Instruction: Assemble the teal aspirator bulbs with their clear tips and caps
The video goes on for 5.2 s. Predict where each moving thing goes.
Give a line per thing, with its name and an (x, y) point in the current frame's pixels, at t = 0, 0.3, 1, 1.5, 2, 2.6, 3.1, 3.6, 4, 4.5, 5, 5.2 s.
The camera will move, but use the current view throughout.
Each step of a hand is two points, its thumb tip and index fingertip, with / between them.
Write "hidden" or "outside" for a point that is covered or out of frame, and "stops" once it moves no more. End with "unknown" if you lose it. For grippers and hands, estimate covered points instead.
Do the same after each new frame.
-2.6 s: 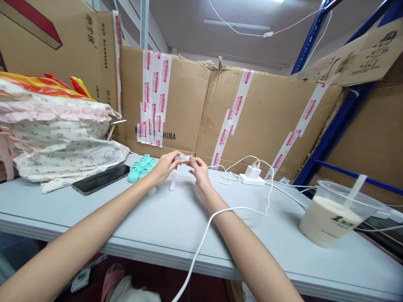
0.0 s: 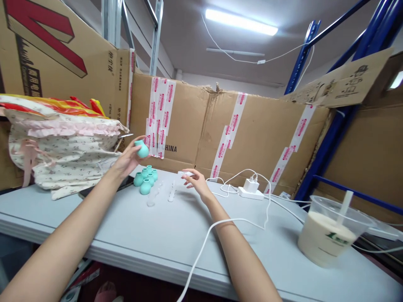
teal aspirator bulb: (142, 150) (168, 169) (172, 175) (173, 180) (174, 182) (175, 175) (189, 174) (200, 185) stops
clear aspirator cap: (181, 174) (182, 171) (179, 176) (180, 181) (182, 182) (183, 173) (197, 170) (203, 179) stops
white aspirator tip: (189, 174) (190, 173) (186, 177) (185, 182) (187, 181) (189, 171) (203, 168) (205, 173) stops
white aspirator tip: hidden hidden hidden hidden hidden hidden hidden hidden hidden hidden (171, 191) (172, 175)
left hand: (142, 146)/(146, 138) (175, 172)/(176, 163) (178, 178)/(176, 175) (181, 184)/(178, 179) (181, 188)/(182, 181) (175, 170)/(175, 158) (166, 161)/(169, 156) (160, 156)/(166, 157) (160, 156)/(167, 165) (155, 153)/(163, 163) (164, 160)/(166, 166) (174, 178)/(176, 174)
right hand: (184, 176)/(183, 172) (186, 172)/(184, 170) (180, 177)/(180, 175) (180, 184)/(180, 181) (181, 185)/(187, 176) (183, 174)/(189, 164) (186, 173)/(188, 170) (196, 186)/(200, 181) (194, 188)/(199, 182) (165, 187)/(167, 185) (170, 189)/(171, 191) (177, 175)/(176, 175)

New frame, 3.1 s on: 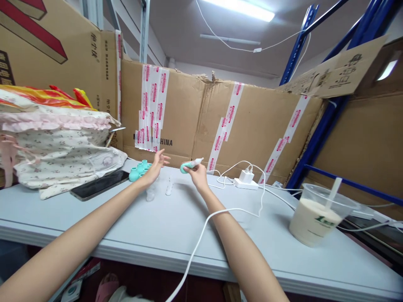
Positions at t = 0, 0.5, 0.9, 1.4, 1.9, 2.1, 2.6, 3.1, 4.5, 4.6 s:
teal aspirator bulb: (186, 167) (197, 178) stops
clear aspirator cap: (194, 163) (199, 171) stops
white aspirator tip: hidden hidden hidden hidden (168, 185) (169, 169) (165, 163) (155, 154) (170, 166) (170, 167)
left hand: (162, 155)/(165, 149) (155, 150)/(161, 151) (155, 150)/(163, 158) (150, 147)/(159, 156) (160, 153)/(163, 160) (171, 172)/(173, 167) (169, 166)/(172, 162) (161, 157)/(158, 152) (173, 168)/(170, 166) (174, 168)/(171, 166)
right hand: (183, 166)/(184, 163) (193, 179)/(197, 174) (191, 181)/(196, 175) (162, 181)/(164, 179) (167, 183)/(169, 184) (173, 168)/(173, 168) (174, 172)/(174, 172) (166, 179)/(164, 180) (174, 163)/(174, 165) (174, 164)/(174, 165)

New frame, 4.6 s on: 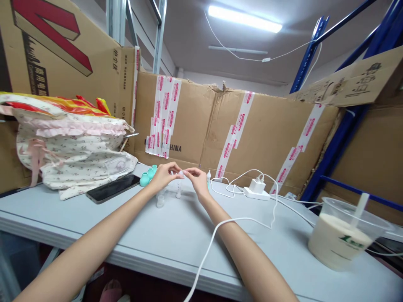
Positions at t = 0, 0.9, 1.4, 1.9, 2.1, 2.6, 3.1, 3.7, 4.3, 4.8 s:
white aspirator tip: (181, 174) (183, 172) (185, 174) (185, 171) (188, 166) (196, 197) hidden hidden (197, 197) hidden
clear aspirator cap: hidden hidden hidden hidden hidden hidden hidden (183, 171) (170, 162) (171, 162)
left hand: (184, 175)/(181, 173) (182, 172)/(189, 166) (183, 173)/(190, 168) (183, 172)/(187, 166) (182, 169)/(182, 157) (165, 158)/(167, 161) (164, 157)/(167, 162) (182, 172)/(183, 174) (172, 159)/(173, 162) (173, 160)/(173, 163)
right hand: (184, 171)/(184, 172) (186, 171)/(185, 170) (187, 174)/(188, 173) (187, 171)/(180, 169) (189, 166)/(182, 167) (200, 198)/(195, 195) (168, 195)/(167, 187) (183, 170)/(183, 167) (169, 193)/(169, 194) (178, 175)/(178, 175)

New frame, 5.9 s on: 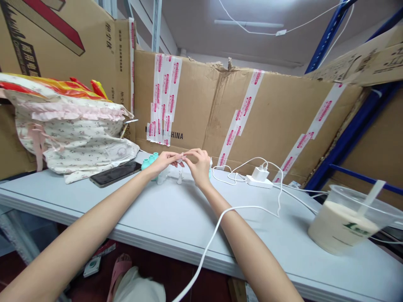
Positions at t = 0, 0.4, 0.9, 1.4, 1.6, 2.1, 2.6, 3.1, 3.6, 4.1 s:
white aspirator tip: hidden hidden hidden hidden hidden hidden (198, 182) (190, 153) (189, 155) (188, 157)
left hand: (183, 155)/(186, 160) (183, 155)/(185, 161) (184, 157)/(184, 166) (183, 159)/(182, 168) (182, 159)/(182, 167) (182, 160)/(181, 167) (180, 154)/(182, 159) (185, 158)/(185, 158) (186, 159)/(183, 165) (185, 160)/(183, 163)
right hand: (184, 156)/(183, 155) (184, 157)/(185, 151) (182, 159)/(183, 156) (181, 161)/(181, 156) (181, 161)/(181, 156) (182, 159)/(181, 157) (199, 186)/(198, 183) (190, 152)/(193, 155) (190, 153)/(191, 156) (187, 157)/(188, 156)

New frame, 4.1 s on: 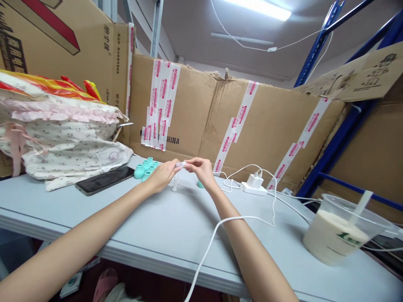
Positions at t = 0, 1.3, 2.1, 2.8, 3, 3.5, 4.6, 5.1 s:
teal aspirator bulb: hidden hidden hidden (138, 163) (148, 151) (169, 166) (175, 172) (173, 169)
white aspirator tip: (184, 164) (186, 165) (191, 163) (187, 171) (188, 171) (186, 163) (183, 173) (187, 167)
left hand: (182, 167)/(179, 170) (181, 170)/(179, 169) (163, 162)/(159, 145) (142, 167)/(136, 162) (150, 153)/(144, 148) (178, 168)/(176, 169) (180, 177)/(179, 169) (180, 173)/(179, 155)
right hand: (184, 163)/(184, 162) (181, 168)/(181, 163) (185, 162)/(185, 161) (179, 171)/(180, 163) (180, 169)/(182, 163) (183, 162)/(182, 160) (178, 171)/(177, 170) (179, 170)/(182, 156)

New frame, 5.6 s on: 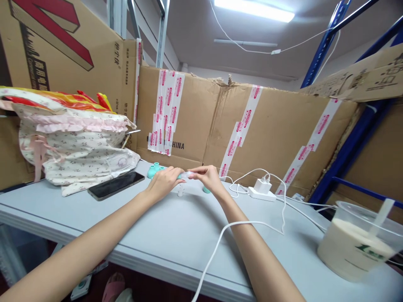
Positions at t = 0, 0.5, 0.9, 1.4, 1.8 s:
teal aspirator bulb: (179, 176) (177, 175) (178, 171) (209, 186) (213, 187)
white aspirator tip: (190, 174) (191, 170) (187, 156) (214, 169) (219, 173)
clear aspirator cap: (185, 175) (184, 173) (184, 163) (213, 175) (217, 178)
left hand: (185, 180)/(182, 174) (186, 178)/(183, 168) (176, 172)/(176, 155) (168, 162)/(166, 151) (167, 161)/(165, 151)
right hand: (189, 176)/(187, 171) (189, 172)/(185, 165) (176, 178)/(181, 164) (204, 186)/(206, 180) (211, 192)/(213, 184)

